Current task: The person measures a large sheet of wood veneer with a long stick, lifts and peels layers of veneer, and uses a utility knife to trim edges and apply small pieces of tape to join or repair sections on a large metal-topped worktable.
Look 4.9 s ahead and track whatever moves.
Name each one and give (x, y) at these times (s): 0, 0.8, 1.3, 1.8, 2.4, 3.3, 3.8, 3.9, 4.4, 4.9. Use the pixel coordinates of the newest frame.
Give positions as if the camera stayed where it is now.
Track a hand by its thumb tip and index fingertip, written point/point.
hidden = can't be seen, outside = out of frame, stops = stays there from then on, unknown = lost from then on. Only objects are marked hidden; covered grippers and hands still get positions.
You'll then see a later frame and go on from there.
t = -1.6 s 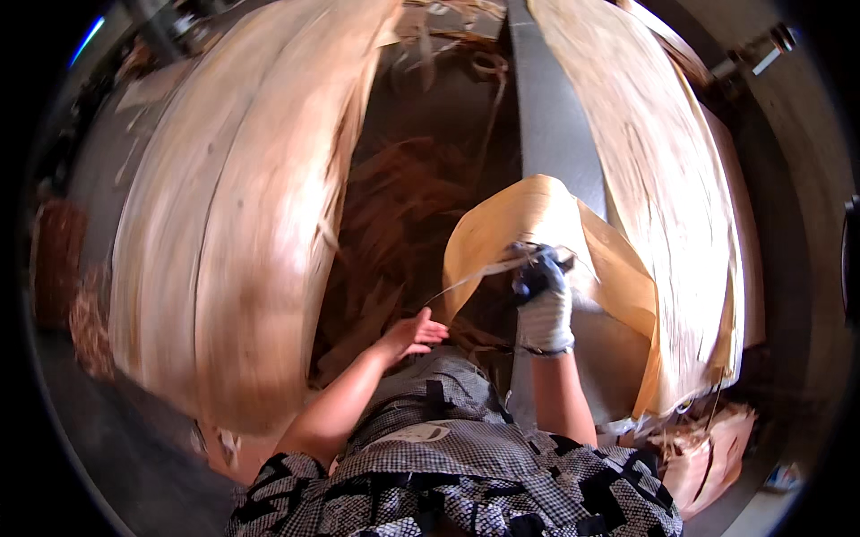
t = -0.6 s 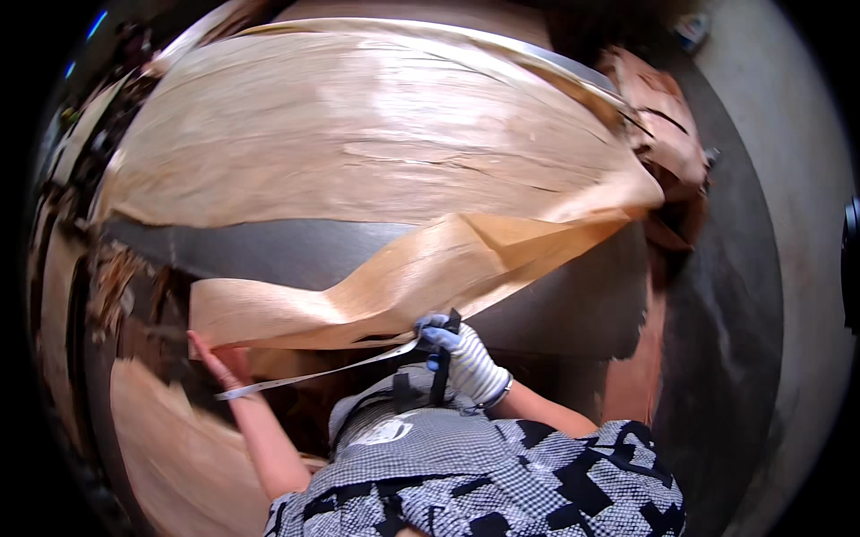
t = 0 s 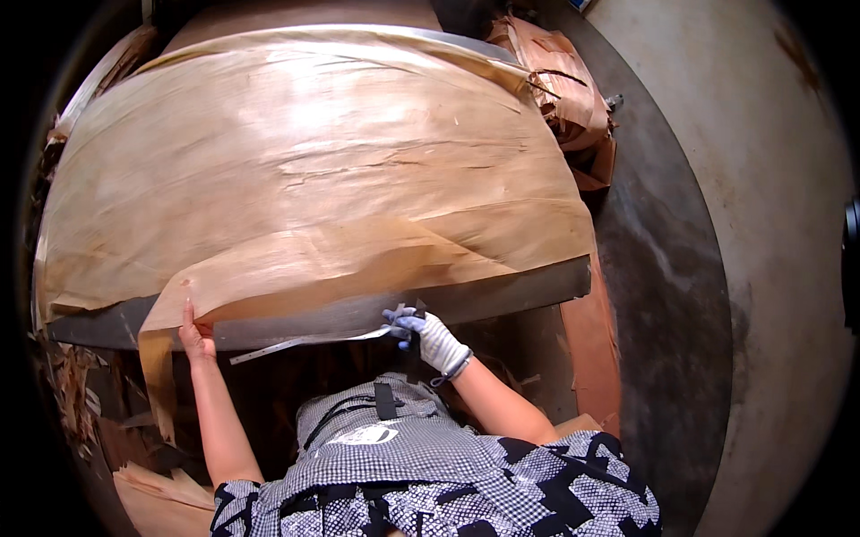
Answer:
long veneer strip: (343, 262) (305, 287) (294, 299) (338, 288) (339, 329) (288, 339) stops
white tape strip: (329, 337) (498, 322) (451, 333) (475, 331) (478, 334) (401, 353) (349, 356) (350, 353) (302, 382) (206, 359)
black utility knife: (414, 329) (513, 332) (489, 323) (518, 328) (478, 283) (386, 305) (330, 292) (334, 293) (296, 337) (197, 318)
left hand: (187, 301)/(190, 297) (162, 316)/(156, 310) (198, 314)/(174, 307) (258, 298)/(235, 274) (429, 295)/(419, 259) (316, 343)/(308, 314) (305, 322)/(301, 294) (307, 315)/(306, 290) (178, 363)/(158, 340) (176, 355)/(164, 330)
right hand: (405, 316)/(399, 315) (525, 289)/(525, 286) (475, 296)/(477, 286) (510, 302)/(512, 296) (467, 283)/(467, 284) (376, 309)/(376, 310) (315, 296)/(320, 302) (320, 300)/(327, 304) (285, 333)/(285, 331) (187, 323)/(193, 325)

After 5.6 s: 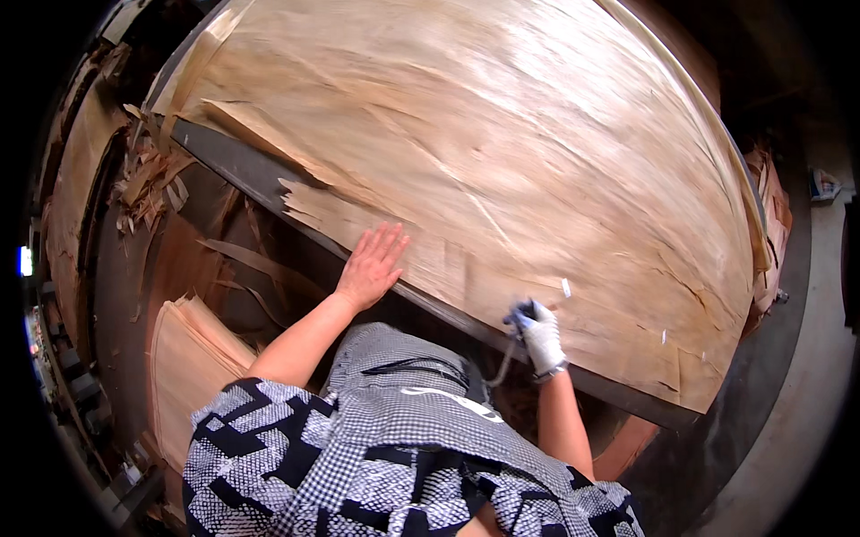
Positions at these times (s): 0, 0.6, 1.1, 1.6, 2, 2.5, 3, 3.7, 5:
short veneer strip: (192, 67) (192, 67) (192, 67) (215, 59) (147, 86) (207, 138) (224, 146) stops
white tape strip: (508, 352) (444, 301) (464, 314) (340, 280) (319, 271) (318, 273) (314, 288) (338, 255) (323, 197)
black utility knife: (525, 315) (472, 245) (503, 282) (352, 280) (329, 275) (324, 285) (319, 305) (342, 269) (333, 200)
left hand: (404, 272)/(409, 238) (430, 260)/(448, 237) (395, 207)/(402, 194) (213, 79)/(197, 63) (144, 75)/(144, 73) (227, 171)/(240, 159) (261, 187)/(280, 169) (278, 207)/(296, 175) (300, 209)/(317, 177)
right hand: (517, 309)/(518, 308) (452, 245)/(456, 249) (489, 274)/(489, 281) (345, 281)/(340, 282) (323, 268)/(321, 267) (322, 283)/(320, 279) (315, 305)/(316, 298) (335, 258)/(337, 258) (324, 193)/(327, 194)

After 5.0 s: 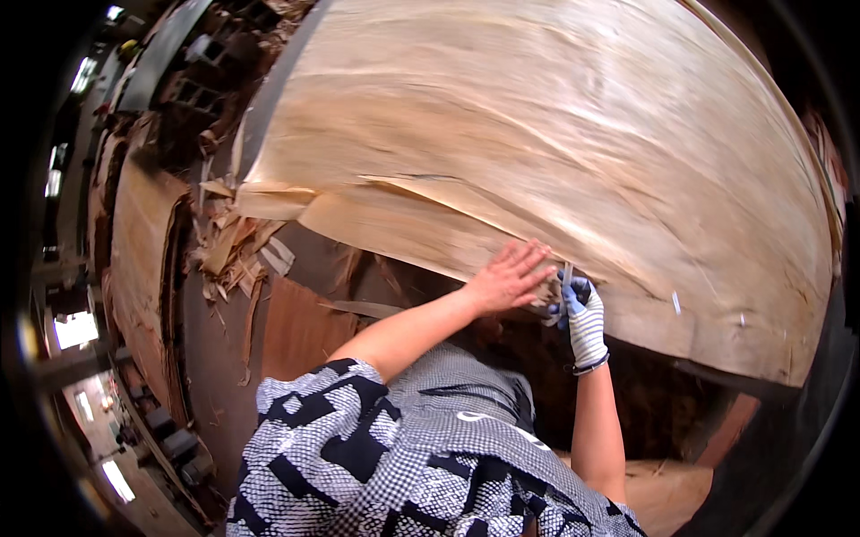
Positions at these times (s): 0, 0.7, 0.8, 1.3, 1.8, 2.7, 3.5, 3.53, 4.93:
short veneer strip: (403, 231) (387, 237) (397, 238) (367, 229) (364, 232) (365, 233) (350, 228) stops
white tape strip: (566, 289) (547, 292) (519, 292) (470, 281) (496, 283) (443, 234) (432, 239) (433, 238) (450, 257)
black utility knife: (579, 291) (557, 301) (529, 302) (485, 286) (507, 291) (457, 213) (447, 199) (448, 198) (481, 208)
left hand: (530, 298)/(551, 267) (384, 229)/(359, 199) (384, 228)/(359, 199) (323, 203)/(303, 176) (371, 217)/(374, 186) (412, 233)/(419, 194) (387, 234)/(392, 198) (388, 235)/(393, 199) (410, 222)/(418, 190)
right hand: (568, 286)/(567, 285) (544, 294)/(543, 291) (517, 296)/(517, 294) (474, 283)/(472, 276) (494, 280)/(495, 282) (444, 211)/(445, 209) (432, 199)/(433, 202) (432, 199)/(433, 203) (463, 205)/(471, 207)

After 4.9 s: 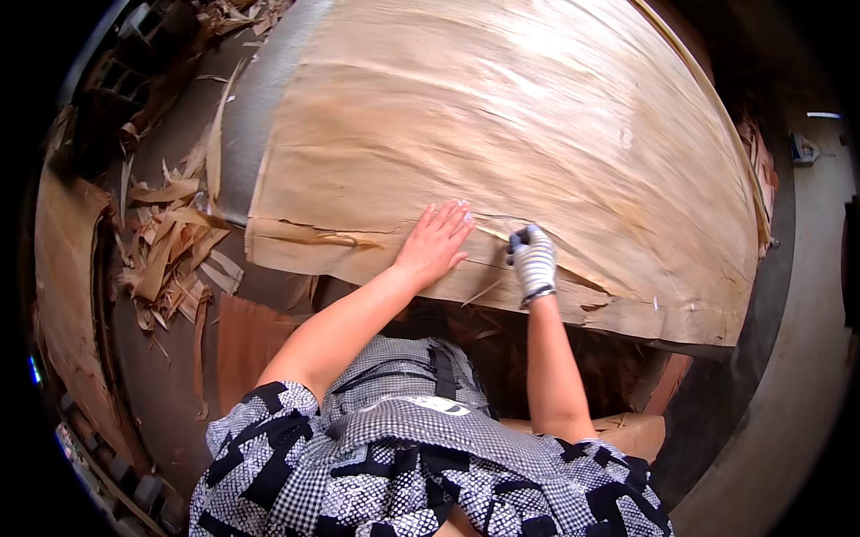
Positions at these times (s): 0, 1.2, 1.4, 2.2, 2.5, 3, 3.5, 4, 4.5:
white tape strip: (490, 285) (467, 214) (440, 300) (411, 292) (327, 242) (333, 241) (415, 300) (414, 263) (381, 246)
black utility knife: (520, 239) (463, 238) (460, 284) (425, 289) (345, 235) (345, 238) (427, 295) (428, 259) (398, 245)
left hand: (458, 254)/(467, 222) (404, 250)/(411, 222) (321, 248)/(326, 219) (325, 261)/(321, 220) (325, 260)/(321, 221) (318, 257)/(323, 225) (367, 276)/(377, 244) (392, 285)/(404, 251) (360, 269)/(363, 234)
right hand: (503, 235)/(508, 237) (457, 238)/(457, 238) (447, 285)/(444, 280) (415, 293)/(413, 282) (328, 235)/(333, 240) (330, 238)/(339, 240) (416, 298)/(413, 289) (415, 256)/(416, 259) (383, 244)/(385, 250)

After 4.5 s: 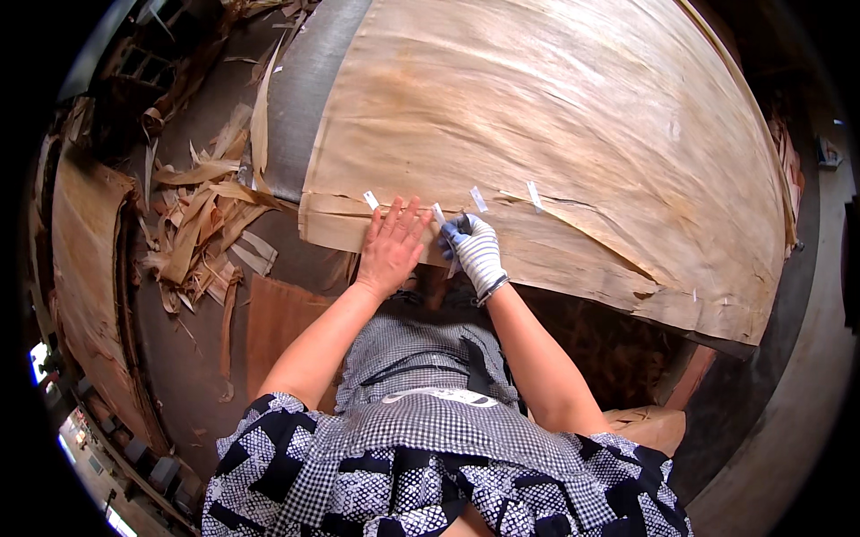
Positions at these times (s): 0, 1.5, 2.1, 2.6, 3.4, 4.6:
white tape strip: (442, 226) (590, 286) (576, 256) (577, 256) (637, 322) (626, 334)
black utility knife: (461, 226) (597, 301) (585, 272) (590, 269) (644, 329) (630, 351)
left hand: (420, 249)/(426, 213) (539, 283)/(563, 259) (560, 276)/(580, 254) (553, 280)/(571, 259) (603, 297)/(625, 279) (609, 304)/(631, 285)
right hand: (445, 223)/(447, 229) (588, 295)/(585, 295) (576, 266)/(574, 270) (580, 266)/(580, 271) (639, 318)/(636, 317) (624, 340)/(621, 341)

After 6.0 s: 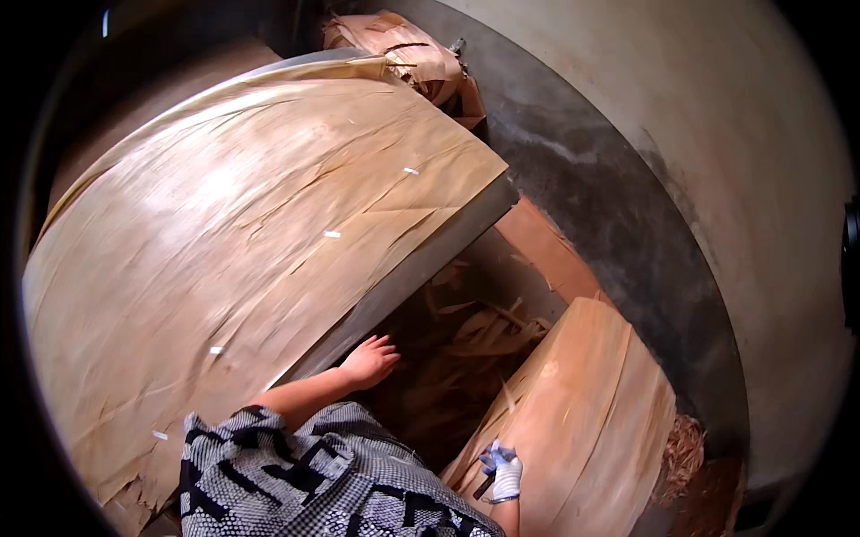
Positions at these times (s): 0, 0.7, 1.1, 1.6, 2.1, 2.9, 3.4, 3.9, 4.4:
large veneer sheet: (235, 228) (235, 228) (235, 228) (235, 228) (235, 228) (235, 228) (235, 228) (235, 228) (239, 282)
white tape strip: (494, 450) (550, 267) (448, 209) hidden hidden hidden hidden hidden hidden
black utility knife: (485, 485) (558, 268) (453, 204) (514, 196) (561, 171) hidden hidden hidden hidden
left hand: (389, 371)/(396, 357) (416, 249)/(405, 226) (454, 223)/(442, 201) (463, 206)/(451, 192) (475, 165)/(462, 155) (479, 175)/(463, 168) (462, 137)/(452, 136) (385, 105)/(375, 108) (377, 110)/(372, 118)
right hand: (494, 443)/(494, 448) (544, 264)/(548, 272) (447, 207)/(450, 210) (512, 198)/(510, 199) (556, 173)/(556, 174) (476, 97)/(476, 97) (402, 83)/(395, 82) (418, 86)/(412, 86) (423, 85)/(417, 87)

